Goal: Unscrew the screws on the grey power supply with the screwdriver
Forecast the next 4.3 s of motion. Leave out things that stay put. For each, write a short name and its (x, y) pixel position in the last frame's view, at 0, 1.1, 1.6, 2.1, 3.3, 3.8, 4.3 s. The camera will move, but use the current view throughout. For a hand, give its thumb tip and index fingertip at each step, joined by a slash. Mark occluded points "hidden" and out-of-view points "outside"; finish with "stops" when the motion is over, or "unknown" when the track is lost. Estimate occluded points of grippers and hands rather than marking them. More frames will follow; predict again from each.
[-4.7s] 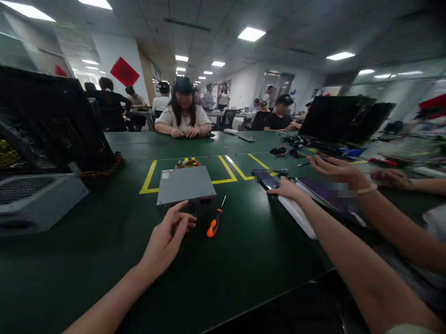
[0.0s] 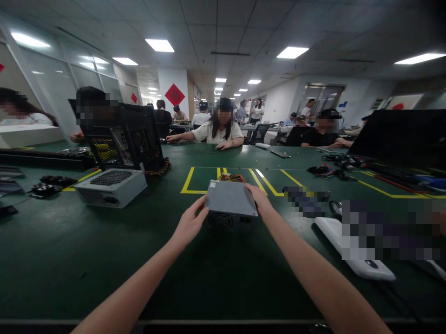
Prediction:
grey power supply with honeycomb grille: (111, 187) (111, 187) (111, 187) (111, 187) (118, 187) (126, 197) (142, 200)
orange and black screwdriver: hidden hidden hidden hidden (259, 183) (215, 186) (173, 188)
left hand: (208, 207)/(207, 194) (92, 268)/(94, 259) (81, 250)/(83, 247) (105, 183)/(108, 184) (91, 176)/(89, 185) (98, 202)/(99, 211) (113, 195)/(121, 200)

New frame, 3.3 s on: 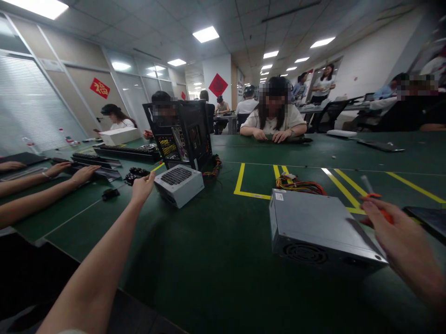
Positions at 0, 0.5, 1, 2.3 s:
grey power supply with honeycomb grille: (178, 185) (186, 198) (199, 202) (196, 197)
orange and black screwdriver: (376, 204) (288, 198) (231, 193) (227, 196)
left hand: (159, 173)/(157, 180) (165, 201)/(165, 207) (175, 192)/(181, 197) (191, 169)/(189, 169)

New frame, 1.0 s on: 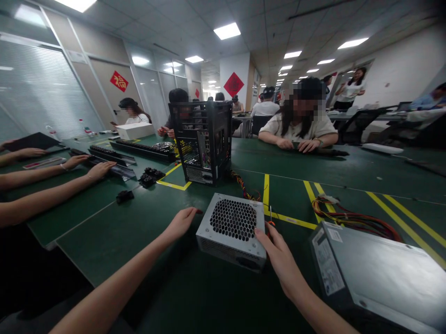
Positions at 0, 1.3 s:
left hand: (198, 209)/(203, 214) (212, 179)/(209, 178)

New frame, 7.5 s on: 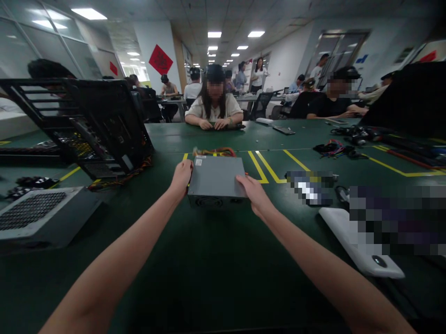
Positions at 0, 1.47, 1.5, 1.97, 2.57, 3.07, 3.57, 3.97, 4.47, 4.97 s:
grey power supply with coloured cables: (217, 181) (212, 209) (211, 214) (197, 233) stops
orange and black screwdriver: hidden (243, 190) (243, 191) (250, 211) (232, 282) (233, 280) (235, 288) (238, 277) (236, 270) (236, 263)
left hand: (191, 169)/(192, 173) (225, 234)/(228, 232) (224, 232)/(227, 230) (199, 217)/(199, 211) (210, 225)/(212, 225) (212, 228)/(214, 228) (218, 227)/(221, 228) (218, 225)/(225, 223) (217, 226)/(224, 218) (216, 227)/(220, 219)
right hand: (237, 176)/(232, 178) (240, 192)/(232, 192) unknown

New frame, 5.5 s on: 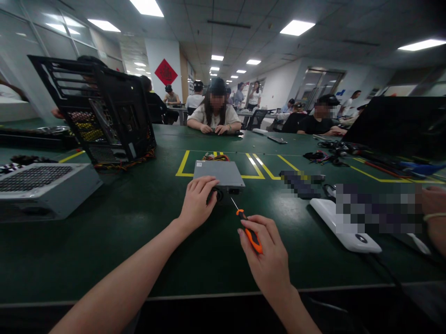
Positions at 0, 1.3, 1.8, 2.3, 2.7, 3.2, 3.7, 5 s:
grey power supply with honeycomb grille: (43, 190) (43, 190) (71, 176) (85, 169) stops
orange and black screwdriver: (246, 225) (234, 220) (233, 225) (237, 226) (238, 228) (236, 226) (235, 223) (236, 221)
right hand: (244, 234)/(241, 223) (227, 243)/(226, 237) (225, 240)/(222, 231) (227, 237)/(229, 223) (228, 235)/(230, 226) (227, 238)/(232, 230) (227, 240)/(230, 234) (228, 239)/(233, 236)

